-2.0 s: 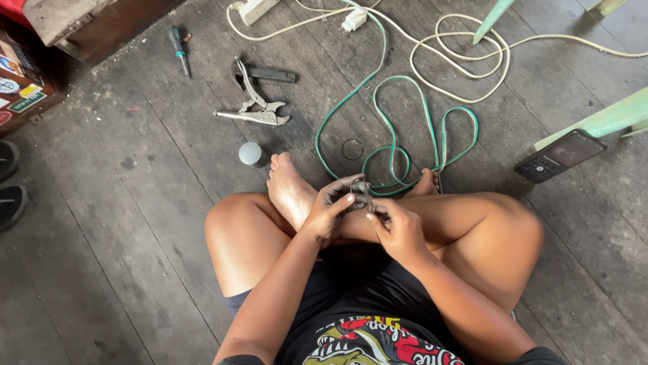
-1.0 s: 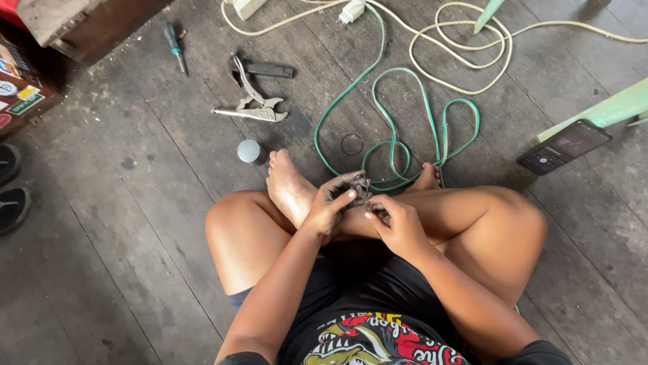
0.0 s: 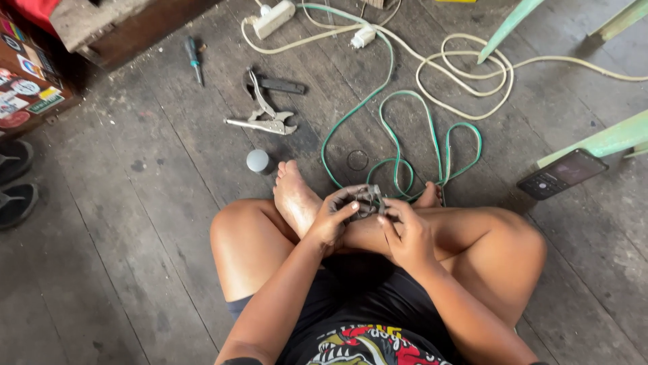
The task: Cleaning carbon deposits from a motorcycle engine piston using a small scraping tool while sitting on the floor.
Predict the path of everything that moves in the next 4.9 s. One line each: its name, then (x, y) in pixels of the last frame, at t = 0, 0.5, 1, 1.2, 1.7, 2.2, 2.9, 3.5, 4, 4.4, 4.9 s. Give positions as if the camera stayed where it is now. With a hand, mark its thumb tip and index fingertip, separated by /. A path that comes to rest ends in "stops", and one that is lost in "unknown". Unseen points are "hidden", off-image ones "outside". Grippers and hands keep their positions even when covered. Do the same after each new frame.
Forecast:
dirty metal piston with rings: (362, 204) (362, 207) (364, 206) (362, 205) (366, 203) (363, 201) (364, 201) (356, 199) (369, 210) (374, 215) (367, 210)
left hand: (359, 203)/(367, 187) (361, 204)/(367, 186) (363, 206)/(367, 186) (363, 206)/(367, 185) (364, 207)/(365, 185) (365, 206)/(364, 184) (367, 207)/(364, 183) (358, 200)/(359, 180) (365, 205)/(375, 196) (369, 208)/(380, 205) (369, 211)/(376, 203)
right hand: (377, 222)/(380, 205) (372, 219)/(376, 209) (373, 222)/(377, 210) (378, 218)/(378, 201) (378, 223)/(381, 196) (378, 232)/(377, 199) (381, 228)/(382, 197) (382, 231)/(382, 213) (370, 228)/(383, 196) (367, 232)/(373, 198) (362, 226)/(370, 192)

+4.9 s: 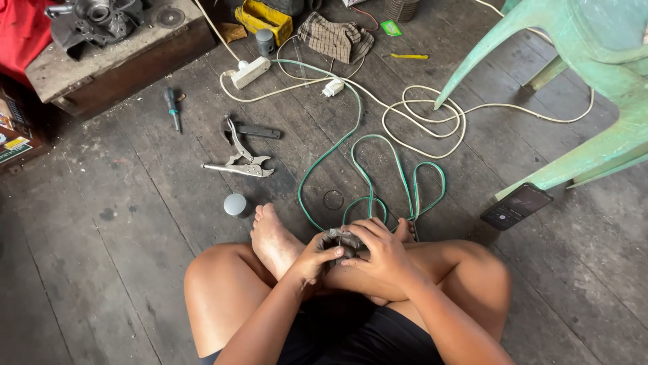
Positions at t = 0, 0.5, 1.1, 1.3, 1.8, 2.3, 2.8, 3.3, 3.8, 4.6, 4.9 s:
dirty metal piston with rings: (341, 246) (340, 237) (333, 230) (331, 229) (334, 229) (332, 227) (331, 227) (332, 228) (333, 232) stops
small metal scraping tool with dark blue handle: (358, 241) (357, 239) (365, 242) (354, 264) (356, 250) (357, 255) (352, 268) (364, 247) (353, 257) stops
left hand: (344, 248)/(350, 239) (341, 236)/(345, 225) (331, 230)/(332, 211) (327, 228)/(329, 210) (336, 234)/(333, 211) (331, 227)/(330, 209) (329, 226)/(330, 211) (333, 231)/(331, 213) (339, 235)/(337, 217) (342, 239)/(342, 220) (343, 240)/(342, 220)
right hand: (338, 263)/(344, 229) (351, 248)/(351, 222) (362, 256)/(360, 240) (355, 272)/(351, 257) (357, 262)/(351, 244) (356, 265)/(349, 252) (354, 268)/(348, 265) (358, 260)/(353, 251) (353, 267)/(351, 266) (358, 268)/(353, 267) (357, 274)/(349, 270)

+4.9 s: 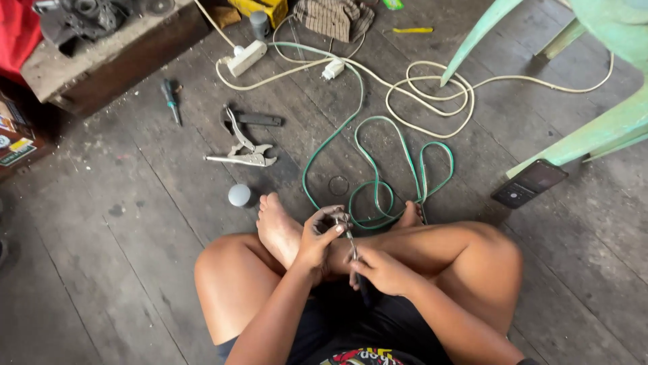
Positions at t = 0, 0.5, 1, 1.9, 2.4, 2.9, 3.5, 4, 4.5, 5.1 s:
dirty metal piston with rings: (336, 221) (332, 222) (329, 228) (332, 227) (335, 232) (338, 239) (341, 242) stops
small metal scraping tool with dark blue handle: (353, 250) (370, 233) (355, 249) (364, 245) (365, 239) (369, 232) (369, 229) (372, 230) (371, 230) (376, 225)
left hand: (342, 231)/(341, 210) (326, 219)/(338, 208) (319, 221)/(333, 211) (324, 222)/(336, 211) (327, 227)/(341, 216) (333, 235)/(349, 227) (337, 237)/(352, 231) (340, 240)/(354, 235) (344, 238)/(356, 231) (340, 235)/(354, 227)
right hand: (358, 264)/(350, 260) (368, 246)/(360, 247) (355, 258)/(355, 256) (361, 255)/(362, 248) (372, 237)/(372, 237) (365, 234)/(383, 228) (360, 236)/(383, 225) (363, 234)/(383, 218) (361, 235)/(382, 217) (367, 232)/(388, 216)

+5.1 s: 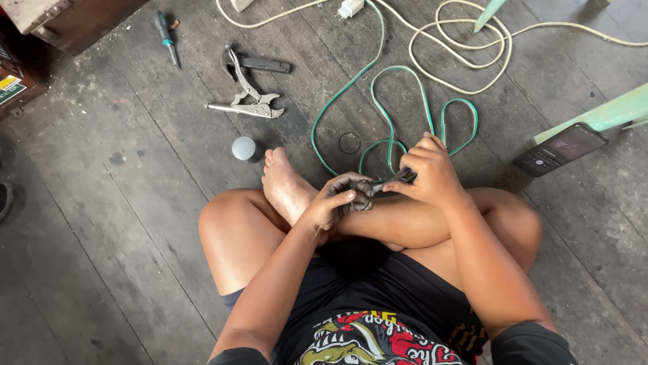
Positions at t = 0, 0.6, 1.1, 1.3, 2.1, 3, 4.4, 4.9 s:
dirty metal piston with rings: (358, 196) (359, 191) (351, 175) (348, 179) stops
small metal scraping tool with dark blue handle: (393, 180) (398, 169) (374, 164) (364, 182) (371, 172) (372, 175) (366, 178) (363, 182)
left hand: (353, 189)/(369, 181) (356, 187)/(369, 184) (346, 171)/(352, 157) (345, 171)/(351, 156) (340, 171)/(348, 156) (342, 171)/(346, 155) (335, 169)/(345, 157) (340, 171)/(347, 157)
right hand: (382, 187)/(407, 171) (383, 178)/(407, 164) (375, 184)/(371, 174) (368, 199)/(362, 179) (375, 192)/(374, 175) (368, 198)/(371, 187) (366, 199)/(368, 194) (370, 197)/(370, 199)

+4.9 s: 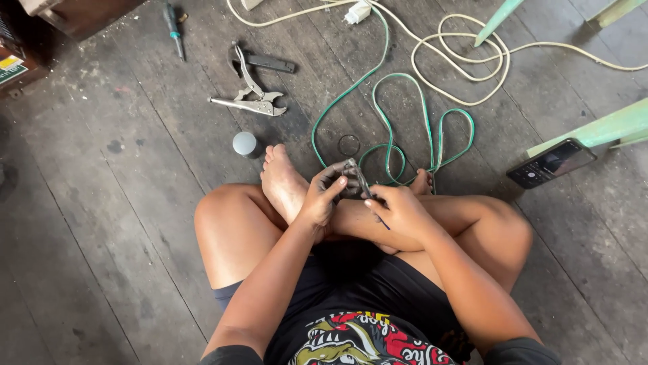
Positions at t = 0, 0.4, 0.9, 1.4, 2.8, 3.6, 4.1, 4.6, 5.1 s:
small metal scraping tool with dark blue handle: (364, 187) (373, 181) (369, 191) (368, 193) (363, 190) (363, 188) (361, 182) (343, 198) (340, 201)
left hand: (343, 175)/(349, 162) (343, 175)/(349, 162) (345, 177)/(349, 160) (347, 180)/(343, 154) (336, 168)/(358, 180) (330, 166)/(355, 185) (325, 162)/(348, 171) (320, 165)/(353, 179) (316, 163)/(351, 176)
right hand: (370, 202)/(370, 204) (370, 204)/(372, 205) (372, 210)/(375, 215) (371, 210)/(373, 215) (378, 195)/(375, 187) (375, 197)/(373, 189) (368, 204)/(366, 180) (349, 222)/(342, 192) (346, 221)/(339, 191)

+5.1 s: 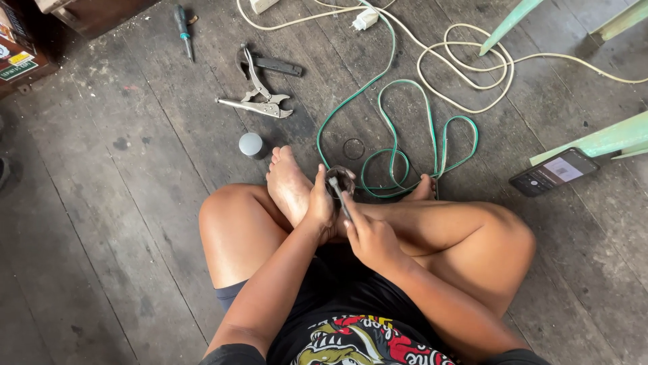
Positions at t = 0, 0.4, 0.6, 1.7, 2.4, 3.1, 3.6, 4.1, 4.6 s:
small metal scraping tool with dark blue handle: (342, 202) (345, 194) (345, 197) (349, 195) (351, 194) (345, 204) (350, 193) (351, 191) (358, 191)
left hand: (319, 164)/(353, 177) (321, 164)/(352, 177) (320, 164)/(352, 175) (322, 164)/(346, 175) (332, 166)/(343, 173) (332, 165)/(350, 174) (330, 166)/(338, 168) stops
right hand: (348, 221)/(341, 192) (349, 217)/(342, 187) (352, 218)/(345, 190) (353, 216)/(348, 191) (359, 214)/(351, 185) (354, 222)/(345, 193) (356, 218)/(351, 187) (354, 218)/(347, 186) (356, 214)/(352, 182)

